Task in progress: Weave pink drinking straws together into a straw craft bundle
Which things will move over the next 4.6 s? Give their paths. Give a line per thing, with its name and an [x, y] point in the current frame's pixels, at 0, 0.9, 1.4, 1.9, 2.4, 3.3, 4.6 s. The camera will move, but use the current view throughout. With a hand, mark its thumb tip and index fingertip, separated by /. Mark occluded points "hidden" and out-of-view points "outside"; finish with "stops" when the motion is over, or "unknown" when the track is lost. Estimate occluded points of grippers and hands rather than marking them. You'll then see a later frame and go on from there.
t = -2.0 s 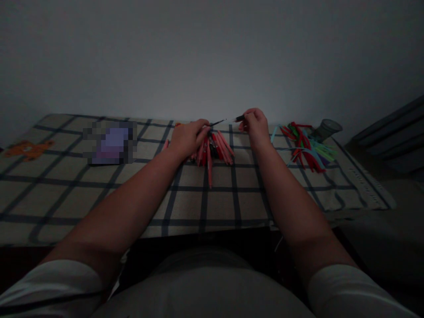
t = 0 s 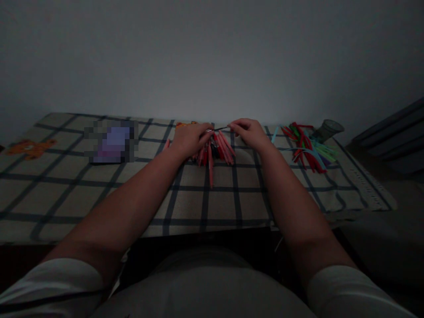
thin black pen refill: [221, 128] [218, 125] [218, 127] [219, 127] [220, 132] [227, 124] [238, 143]
right hand: [227, 126]/[227, 129] [238, 133]/[236, 134] [243, 140]/[241, 141] [244, 142]/[241, 143] [229, 125]/[228, 128] [233, 119]/[239, 120] [232, 136]/[232, 137]

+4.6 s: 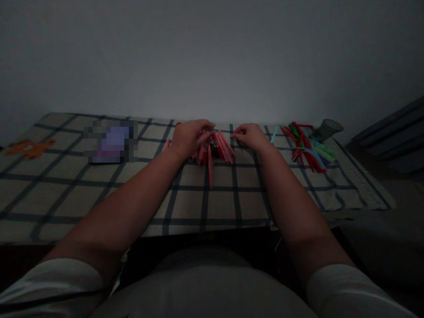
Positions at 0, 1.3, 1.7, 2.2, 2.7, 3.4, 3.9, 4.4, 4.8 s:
thin black pen refill: [237, 142] [239, 146] [239, 146] [239, 146] [239, 147] [238, 133] [240, 124] [229, 121] [228, 121]
right hand: [232, 136]/[232, 136] [237, 132]/[236, 133] [237, 132]/[237, 134] [237, 134]/[236, 136] [233, 144]/[237, 146] [238, 128]/[234, 131] [240, 107]/[244, 114] [235, 111]/[242, 115] [231, 116]/[237, 116]

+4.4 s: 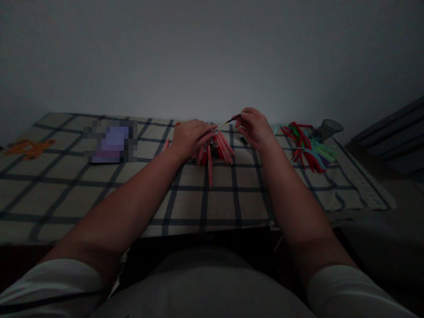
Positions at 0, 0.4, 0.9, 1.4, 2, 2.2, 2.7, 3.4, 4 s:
thin black pen refill: [229, 121] [227, 121] [220, 128] stops
right hand: [235, 111]/[242, 115] [230, 116]/[237, 116] [221, 129]/[226, 126] [220, 127]/[225, 127] [242, 140]/[239, 142] [243, 141]/[240, 143] [230, 120]/[229, 117] stops

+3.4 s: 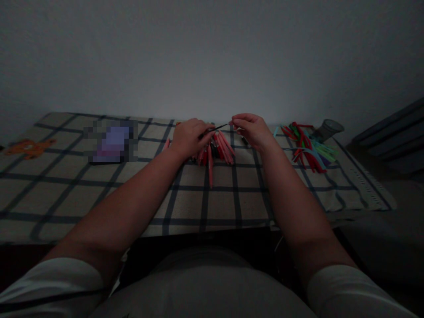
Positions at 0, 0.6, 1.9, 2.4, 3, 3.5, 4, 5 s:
black pen grip with metal tip: [244, 140] [244, 140] [244, 140] [244, 140] [242, 132] [238, 117] [239, 116] [235, 118]
right hand: [227, 120]/[231, 120] [228, 121]/[232, 120] [224, 127]/[224, 125] [238, 131]/[238, 133] [243, 137]/[241, 136] [232, 116]/[242, 115] [235, 115]/[244, 114] [234, 119]/[241, 115]

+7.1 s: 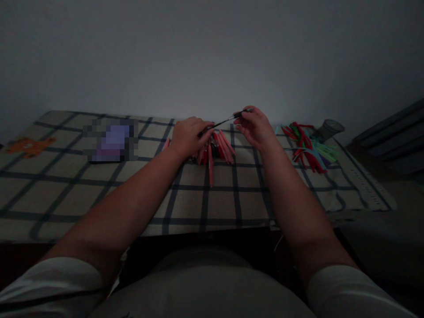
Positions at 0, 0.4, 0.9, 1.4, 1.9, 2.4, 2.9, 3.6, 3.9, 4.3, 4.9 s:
black pen grip with metal tip: [239, 114] [234, 117] [231, 119] [226, 122] [224, 125] [222, 126] [221, 128] [220, 124] [221, 126] stops
right hand: [235, 111]/[244, 112] [230, 115]/[240, 115] [228, 118]/[237, 116] [226, 124]/[231, 119] [223, 127]/[229, 121] [221, 126]/[229, 124] [217, 122]/[232, 129] [221, 121]/[227, 123] [219, 119]/[231, 128] [219, 115]/[229, 130] [222, 115]/[231, 135]

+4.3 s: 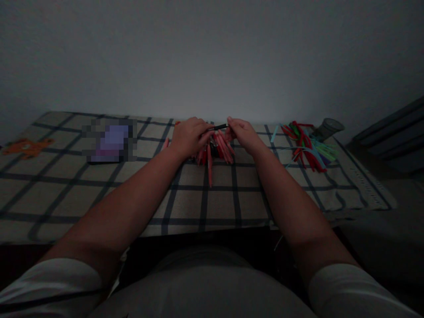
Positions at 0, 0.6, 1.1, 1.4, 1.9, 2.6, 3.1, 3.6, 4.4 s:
black pen grip with metal tip: [221, 126] [221, 129] [220, 126] [221, 128] [220, 127] [220, 128] [219, 123] [235, 113] [227, 115]
pen barrel: [209, 130] [210, 131] [209, 129] [210, 130] [209, 130] [209, 130] [208, 130] [227, 126] [223, 131]
left hand: [212, 132]/[213, 129] [213, 133]/[214, 128] [212, 131]/[213, 127] [212, 132]/[213, 127] [212, 132]/[213, 127] [212, 131]/[213, 130] [212, 132]/[214, 125] [218, 150]/[229, 134] [221, 155]/[227, 138]
right hand: [217, 114]/[228, 130] [221, 114]/[230, 134] [219, 117]/[229, 130] [219, 114]/[230, 134] [220, 116]/[230, 131] [219, 117]/[231, 135] [211, 122]/[220, 131] [226, 104]/[230, 118] [219, 109]/[224, 124]

